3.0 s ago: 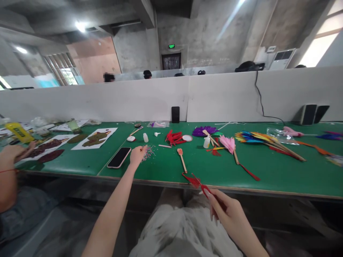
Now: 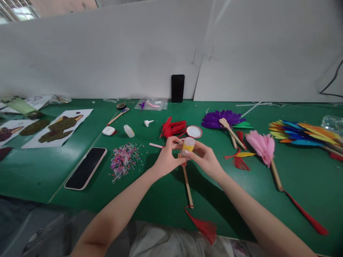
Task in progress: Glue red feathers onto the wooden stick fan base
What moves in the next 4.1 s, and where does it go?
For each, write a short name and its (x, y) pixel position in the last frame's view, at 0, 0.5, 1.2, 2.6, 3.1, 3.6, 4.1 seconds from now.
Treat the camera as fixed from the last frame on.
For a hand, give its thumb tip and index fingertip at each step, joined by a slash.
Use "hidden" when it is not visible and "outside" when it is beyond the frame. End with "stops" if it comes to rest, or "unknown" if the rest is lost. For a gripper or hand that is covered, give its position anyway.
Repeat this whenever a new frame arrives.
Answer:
left hand: (188, 159)/(181, 141) (189, 154)/(187, 136) (193, 153)/(192, 137) (191, 153)/(194, 138) (191, 152)/(194, 138) (191, 151)/(194, 137) (189, 149)/(194, 134)

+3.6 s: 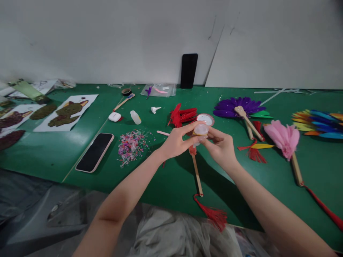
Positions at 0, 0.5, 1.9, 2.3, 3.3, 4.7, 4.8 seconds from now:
white glue bottle with yellow label: (200, 132) (200, 130) (201, 133) (199, 137) (196, 135) (191, 138) (192, 138)
left hand: (204, 139)/(209, 123) (203, 136)/(209, 120) (206, 140)/(210, 124) (204, 143)/(206, 127) (202, 140)/(201, 127) (200, 141)/(194, 133) (201, 141)/(194, 135)
right hand: (196, 138)/(195, 126) (197, 134)/(195, 123) (199, 138)/(198, 125) (195, 143)/(193, 129) (194, 142)/(200, 132) (190, 175)/(205, 175) (186, 175)/(202, 181)

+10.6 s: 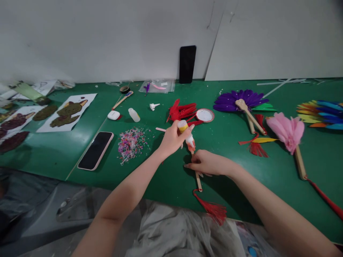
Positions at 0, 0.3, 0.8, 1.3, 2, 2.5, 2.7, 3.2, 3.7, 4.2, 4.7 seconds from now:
left hand: (192, 127)/(184, 130) (193, 127)/(184, 131) (191, 126)/(184, 130) (191, 127)/(183, 130) (192, 127)/(185, 130) (191, 127)/(185, 130) (189, 125)/(182, 129) (186, 123)/(181, 127) (185, 123)/(180, 128) (187, 124)/(182, 130) (189, 126)/(183, 132)

